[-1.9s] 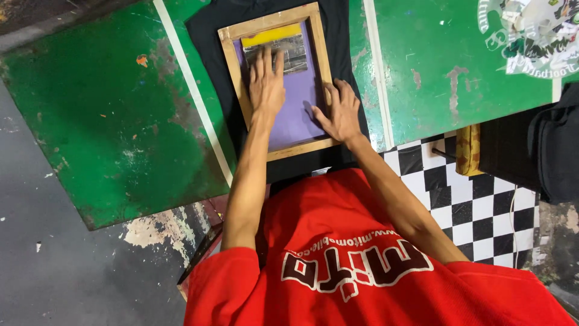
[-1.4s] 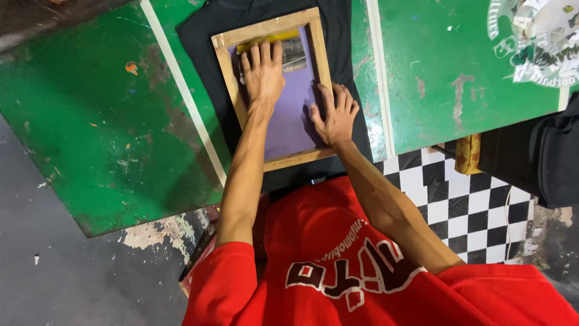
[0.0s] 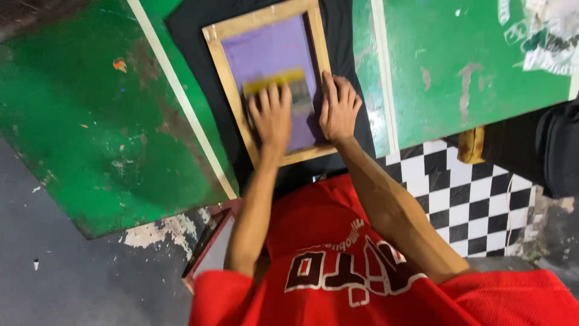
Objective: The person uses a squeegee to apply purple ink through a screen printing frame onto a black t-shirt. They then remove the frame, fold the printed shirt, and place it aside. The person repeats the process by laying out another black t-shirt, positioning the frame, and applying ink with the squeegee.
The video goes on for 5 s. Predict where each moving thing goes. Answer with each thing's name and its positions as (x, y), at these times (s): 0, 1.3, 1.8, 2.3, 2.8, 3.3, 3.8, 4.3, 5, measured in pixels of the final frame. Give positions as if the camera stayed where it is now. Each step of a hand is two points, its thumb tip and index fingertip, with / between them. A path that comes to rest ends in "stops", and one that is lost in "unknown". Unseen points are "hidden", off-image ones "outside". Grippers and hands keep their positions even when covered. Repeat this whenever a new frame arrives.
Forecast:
small wooden printing frame with purple screen: (271, 83) (272, 85) (271, 80) (271, 86) (271, 83) (272, 87) (273, 87) (276, 90) (284, 98)
squeegee with yellow blade: (277, 93) (285, 130) (269, 54) (289, 153) (264, 58) (287, 150) (265, 55) (267, 62) (267, 62)
left hand: (280, 93)/(284, 86) (292, 145)/(290, 120) (273, 55)/(275, 43) (291, 160)/(295, 142) (266, 60)/(269, 47) (290, 157)/(292, 141) (267, 51)/(270, 41) (278, 133)/(270, 110) (283, 176)/(281, 163)
right hand: (326, 95)/(325, 72) (325, 101)/(325, 77) (326, 97)/(325, 74) (325, 100)/(324, 77) (326, 97)/(325, 75) (325, 98)/(324, 75) (325, 99)/(325, 77) (320, 102)/(325, 78) (333, 168)/(336, 152)

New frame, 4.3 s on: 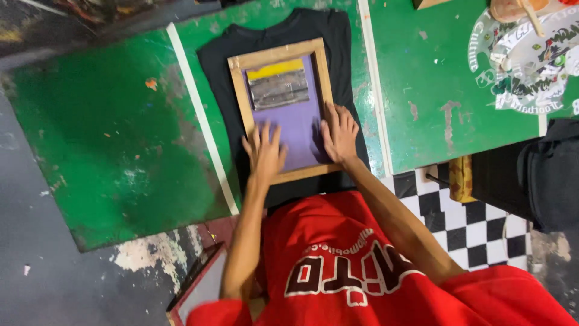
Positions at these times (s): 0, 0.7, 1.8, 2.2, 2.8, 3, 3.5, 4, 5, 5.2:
small wooden printing frame with purple screen: (285, 110) (291, 114) (291, 114) (286, 113) (288, 117) (294, 120) (359, 137) (415, 97) (439, 88) (443, 88)
left hand: (285, 149)/(279, 128) (287, 188)/(286, 176) (286, 187)/(284, 175) (285, 178)/(285, 171) (254, 128)/(245, 122) (259, 132)/(250, 127) (332, 145)/(317, 134) (394, 110)/(377, 100) (411, 100)/(382, 97) (383, 115)/(355, 114)
right hand: (323, 123)/(328, 103) (335, 180)/(337, 166) (335, 181)/(339, 166) (326, 179)/(330, 165) (322, 124)/(335, 107) (331, 126)/(343, 112) (407, 144)/(418, 139) (481, 95)/(489, 88) (479, 86)/(492, 75) (440, 104)/(446, 95)

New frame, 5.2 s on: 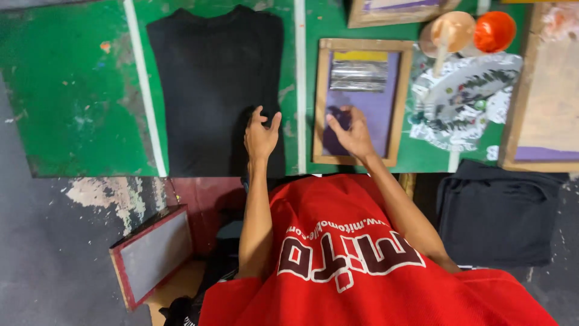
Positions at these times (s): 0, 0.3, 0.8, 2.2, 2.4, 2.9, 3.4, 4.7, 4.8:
black t-shirt with faint print: (219, 92) (219, 92) (229, 99) (488, 276) (505, 287) (512, 223) (502, 224) hidden hidden
stack of black t-shirts: (499, 216) (499, 216) (499, 216) (499, 216) (499, 216) (499, 216) (489, 219) (442, 230) (424, 221)
left hand: (278, 115)/(261, 109) (220, 120)/(208, 112) (187, 126)/(177, 120) (445, 224)/(450, 221) (502, 214)/(509, 208) (501, 207)/(503, 200) (463, 199)/(461, 199) (404, 225)/(409, 226) (389, 222)/(396, 223)
right hand: (329, 117)/(342, 110) (270, 116)/(285, 112) (267, 124)/(284, 124) outside outside (539, 242)/(541, 244) (538, 186)/(558, 187) outside/(526, 307) (498, 321)/(522, 294)

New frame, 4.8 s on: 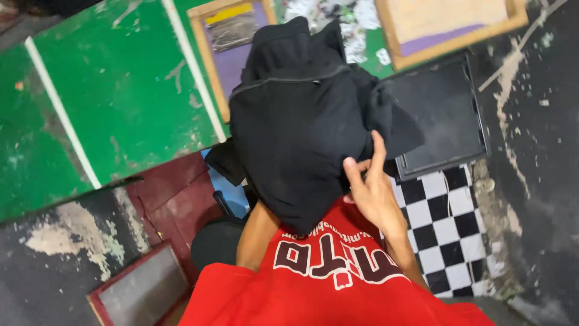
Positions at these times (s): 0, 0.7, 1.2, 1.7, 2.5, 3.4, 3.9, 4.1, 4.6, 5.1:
stack of black t-shirts: (308, 127) (240, 145) (220, 122) (147, 108) outside stops
plain black t-shirt: hidden hidden hidden hidden hidden outside (34, 132) outside (4, 55) (114, 102)
left hand: (301, 154)/(312, 154) (162, 163)/(177, 156) (119, 175)/(130, 163) (46, 147)/(52, 135) (53, 142)/(55, 140) outside (63, 151)/(56, 146) outside (25, 99)/(20, 86) (54, 111)/(56, 106)
right hand: (351, 162)/(377, 135) (260, 164)/(255, 169) (207, 117)/(205, 122) (23, 72)/(43, 85) (54, 122)/(72, 128) (18, 149)/(17, 133) (33, 137)/(60, 130) outside/(23, 132) outside/(16, 158) (131, 116)/(146, 121)

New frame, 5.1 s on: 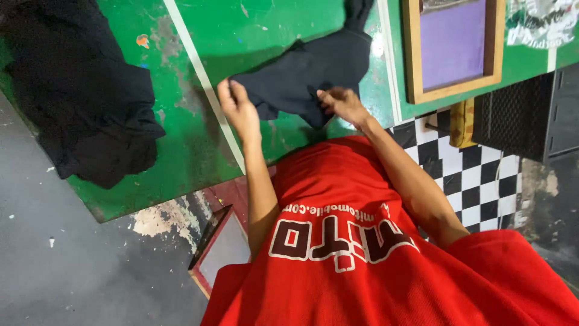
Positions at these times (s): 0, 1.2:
plain black t-shirt: (303, 74) (289, 71)
left hand: (235, 85)/(235, 79) (239, 96)/(246, 84)
right hand: (316, 92)/(319, 97) (312, 97)/(315, 59)

